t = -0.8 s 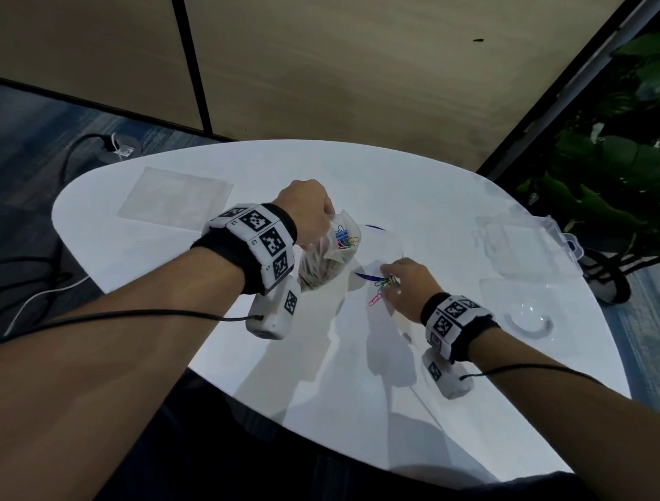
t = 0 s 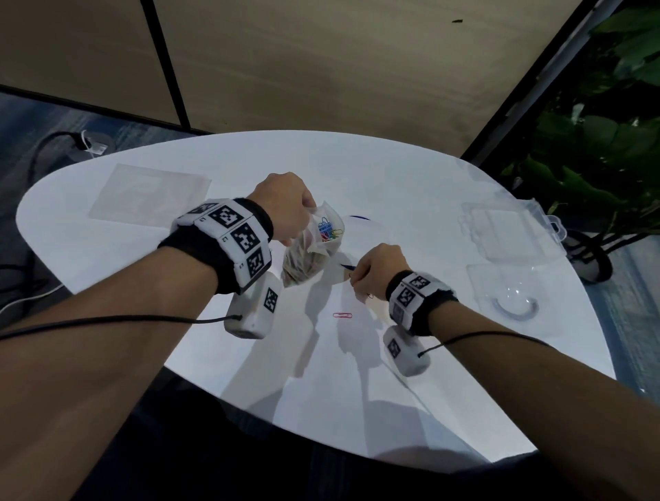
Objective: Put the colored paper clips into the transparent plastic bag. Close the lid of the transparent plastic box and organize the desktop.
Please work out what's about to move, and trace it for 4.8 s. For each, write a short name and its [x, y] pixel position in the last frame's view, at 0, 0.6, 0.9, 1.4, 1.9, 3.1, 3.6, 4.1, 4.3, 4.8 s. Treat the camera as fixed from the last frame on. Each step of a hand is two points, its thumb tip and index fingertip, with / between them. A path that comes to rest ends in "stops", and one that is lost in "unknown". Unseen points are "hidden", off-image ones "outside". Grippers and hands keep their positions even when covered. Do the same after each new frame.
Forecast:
flat empty translucent plastic bag: [151, 195] [151, 195] [151, 195] [151, 195] [151, 195] [151, 195] [158, 189] [303, 123] [404, 163] [436, 280]
transparent plastic box: [508, 232] [508, 232] [508, 232] [508, 232] [508, 232] [508, 232] [507, 228] [438, 236] [406, 246] [408, 267]
left hand: [295, 212]/[313, 211] [297, 209]/[315, 211] [296, 208]/[314, 210] [303, 208]/[325, 215] [324, 189]/[331, 183] [274, 194]/[274, 186] [195, 210]/[191, 207] [294, 110]/[281, 129] [377, 179]/[386, 153] [418, 276]/[407, 276]
right hand: [360, 287]/[355, 285] [345, 227]/[340, 224] [345, 320]/[348, 315] [336, 238]/[344, 234] [327, 217]/[330, 223] [367, 224]/[372, 217] [486, 263]/[507, 250] [430, 265]/[421, 244] [392, 283]/[384, 261] [495, 305]/[544, 295]

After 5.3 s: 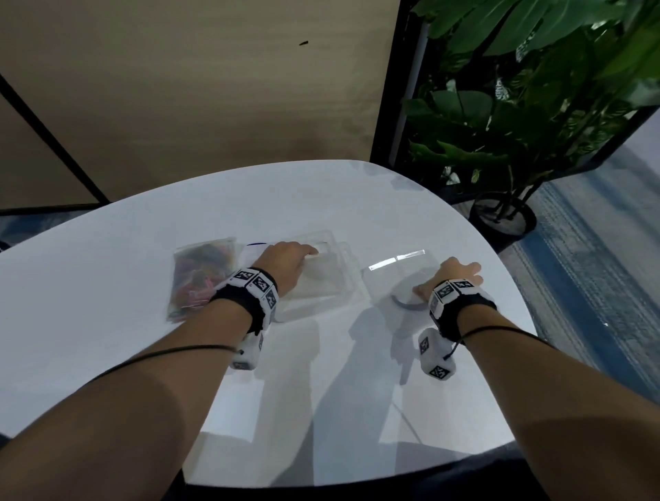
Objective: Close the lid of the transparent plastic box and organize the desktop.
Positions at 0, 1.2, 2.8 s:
flat empty translucent plastic bag: [315, 276] [300, 279] hidden
clear plastic lid with round dome: [408, 286] [308, 204] [298, 278]
left hand: [298, 261]/[313, 250] [273, 227]/[261, 211] [260, 294]/[266, 292]
right hand: [412, 289]/[451, 275] [353, 193]/[358, 169] [344, 279]/[354, 271]

